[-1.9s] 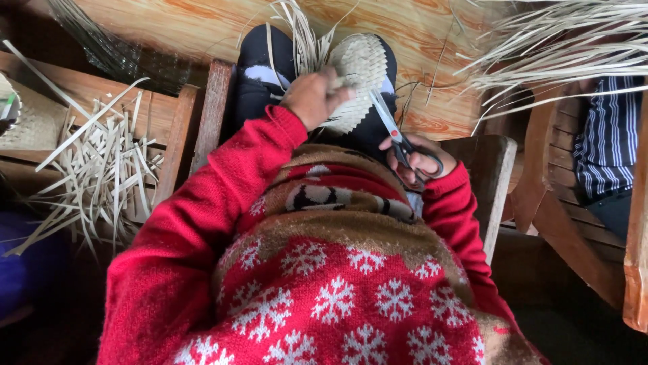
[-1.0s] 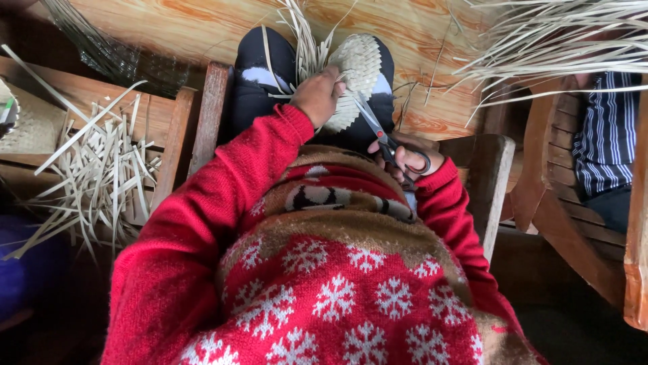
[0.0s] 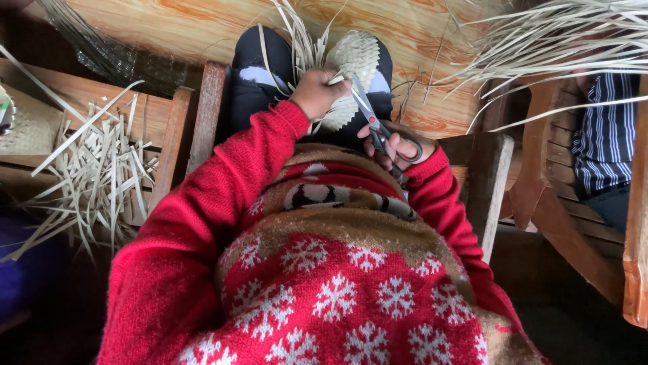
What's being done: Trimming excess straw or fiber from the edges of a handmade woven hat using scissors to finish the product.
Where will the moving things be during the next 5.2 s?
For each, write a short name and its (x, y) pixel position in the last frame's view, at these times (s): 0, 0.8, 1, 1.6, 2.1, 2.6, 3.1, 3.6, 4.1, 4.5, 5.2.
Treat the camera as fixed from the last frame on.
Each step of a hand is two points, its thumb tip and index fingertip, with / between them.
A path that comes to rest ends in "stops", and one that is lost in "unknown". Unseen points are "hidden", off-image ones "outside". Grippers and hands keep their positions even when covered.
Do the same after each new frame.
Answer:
black-handled scissors: (374, 123) (359, 118) (385, 114) (396, 90) (386, 92) (387, 120) (371, 116) (364, 110) (384, 125) (385, 140) (385, 138)
bunch of straw trimmings: (335, 79) (329, 79) (239, 29) (31, 74) hidden hidden hidden hidden hidden hidden hidden
left hand: (352, 83)/(350, 86) (343, 90)/(340, 90) (224, 43)/(230, 43) (84, 132)/(74, 101) (335, 98)/(335, 94) (348, 86)/(352, 89) (347, 90)/(347, 92) (348, 92)/(348, 94) (348, 95)/(333, 102) (352, 91)/(351, 89) (348, 93)/(342, 92)
right hand: (396, 138)/(362, 134) (361, 141)/(350, 132) (386, 138)/(373, 126) (371, 106)/(385, 95) (360, 111)/(372, 95) (380, 153)/(374, 129) (387, 135)/(361, 128) (377, 127)/(356, 123) (400, 144)/(373, 138) (398, 158)/(377, 154) (400, 154)/(377, 152)

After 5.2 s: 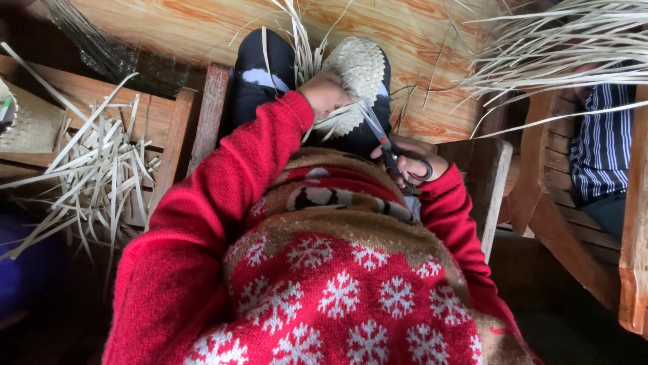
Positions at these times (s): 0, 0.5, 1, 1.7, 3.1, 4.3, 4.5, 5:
black-handled scissors: (385, 143) (381, 131) (368, 123) (391, 94) (383, 144) (401, 99) (380, 94) (382, 74)
bunch of straw trimmings: hidden hidden hidden (333, 86) (324, 90) (37, 35) (31, 115) hidden
left hand: (349, 98)/(343, 97) (357, 100)/(344, 89) (355, 111)/(344, 108) (334, 92)/(339, 77) (344, 106)/(343, 101) (64, 37)/(40, 44) (52, 104)/(39, 120) (316, 113)/(301, 90)
right hand: (399, 160)/(376, 157) (403, 145)/(370, 143) (385, 138)/(359, 134) (363, 111)/(380, 101) (389, 172)/(374, 156) (376, 119)/(385, 103) (359, 115)/(377, 113) (356, 100)/(370, 74)

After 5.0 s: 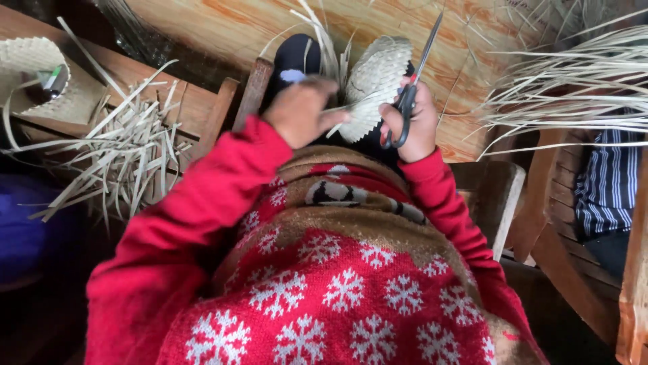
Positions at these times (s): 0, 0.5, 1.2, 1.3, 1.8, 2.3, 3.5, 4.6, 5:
black-handled scissors: (411, 86) (409, 100) (407, 154) (407, 151) (396, 137) (426, 138) (407, 154) (408, 143) (411, 163)
bunch of straw trimmings: hidden hidden hidden hidden hidden (376, 109) (362, 105) (368, 104) (370, 103)
left hand: (346, 114)/(333, 92) (377, 115)/(370, 109) (372, 110)/(372, 108) (375, 115)/(375, 112) (379, 125)/(378, 120) (378, 112)/(376, 116) (376, 111)/(375, 112) (370, 110)/(360, 112) (379, 115)/(380, 115)
right hand: (383, 107)/(400, 85) (387, 114)/(403, 89) (422, 185)/(395, 166) (421, 179)/(393, 162) (412, 163)/(386, 151) (409, 162)/(409, 136) (423, 180)/(394, 163) (403, 171)/(394, 155) (423, 190)/(398, 172)

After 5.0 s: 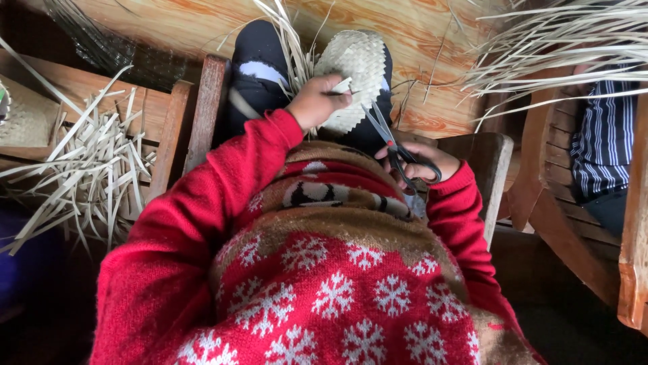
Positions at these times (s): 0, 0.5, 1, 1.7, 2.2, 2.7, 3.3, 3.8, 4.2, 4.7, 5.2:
black-handled scissors: (392, 146) (387, 141) (372, 126) (393, 140) (391, 147) (379, 135) (366, 125) (416, 128) (397, 101) (402, 85) (390, 91)
left hand: (352, 100)/(352, 100) (352, 105)/(349, 103) (348, 108)/(344, 106) (344, 98)/(333, 95) (353, 106)/(351, 100) (351, 107)/(351, 98) (346, 100)/(346, 94) unknown
right hand: (405, 174)/(380, 156) (406, 167)/(376, 152) (395, 144)/(361, 140) (412, 163)/(380, 153) (412, 167)/(385, 161) (399, 154)/(369, 147) (381, 147)/(359, 139) (422, 151)/(399, 134) (369, 117)/(386, 107) (371, 104)/(385, 92) (370, 109)/(382, 95)

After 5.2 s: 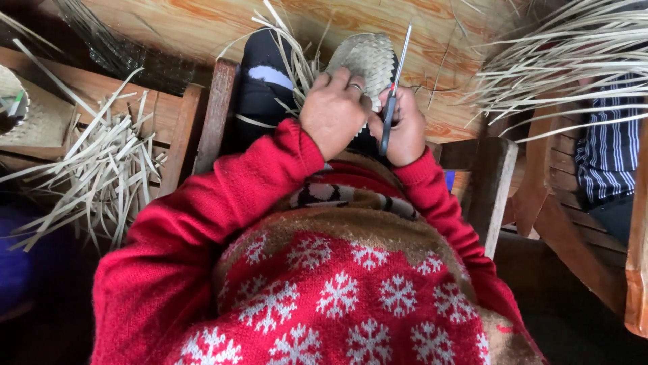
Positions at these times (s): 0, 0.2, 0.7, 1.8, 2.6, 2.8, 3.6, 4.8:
black-handled scissors: (392, 96) (392, 98) (401, 122) (372, 125) (394, 151) (391, 150) (377, 132) (390, 150)
left hand: (362, 101)/(362, 103) (353, 106)/(351, 113) (358, 102)/(361, 108) (357, 109)/(357, 110) (359, 110)/(354, 103) (364, 106)/(363, 101) (357, 108)/(344, 103) (358, 109)/(355, 97)
right hand: (372, 114)/(384, 100) (374, 115)/(386, 101) (387, 156)/(388, 131) (381, 153)/(364, 141) (406, 174)/(386, 166) (401, 172)/(384, 167) (395, 149)/(367, 145) (405, 174)/(385, 167)

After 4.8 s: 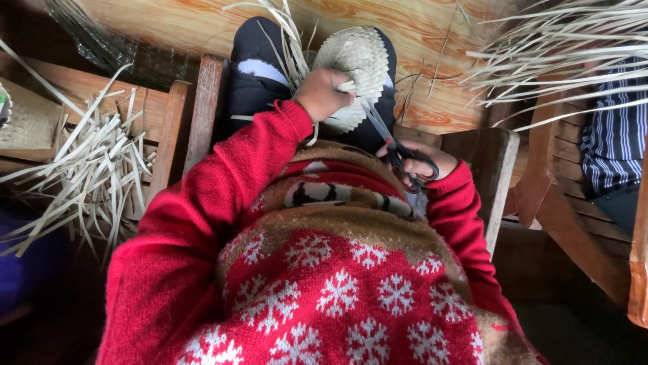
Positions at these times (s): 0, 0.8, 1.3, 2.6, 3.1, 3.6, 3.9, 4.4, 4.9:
black-handled scissors: (390, 142) (375, 122) (391, 129) (376, 124) (383, 123) (422, 94) (396, 87) (408, 71) (408, 94)
bunch of straw trimmings: (342, 88) (336, 87) (326, 77) (332, 87) (289, 62) outside (38, 89) hidden hidden
left hand: (356, 99)/(353, 86) (351, 98)/(350, 94) (337, 80)/(336, 72) (355, 102)/(351, 96) (318, 53)/(319, 43) outside (111, 163)/(51, 140) (358, 96)/(346, 110) (359, 88)/(361, 92)
right hand: (405, 167)/(385, 159) (393, 142)/(365, 136) (403, 151)/(376, 140) (394, 146)/(366, 138) (392, 145)/(372, 135) (396, 116)/(407, 105) (372, 107)/(388, 96) (382, 112)/(392, 80) (385, 121)/(395, 95)

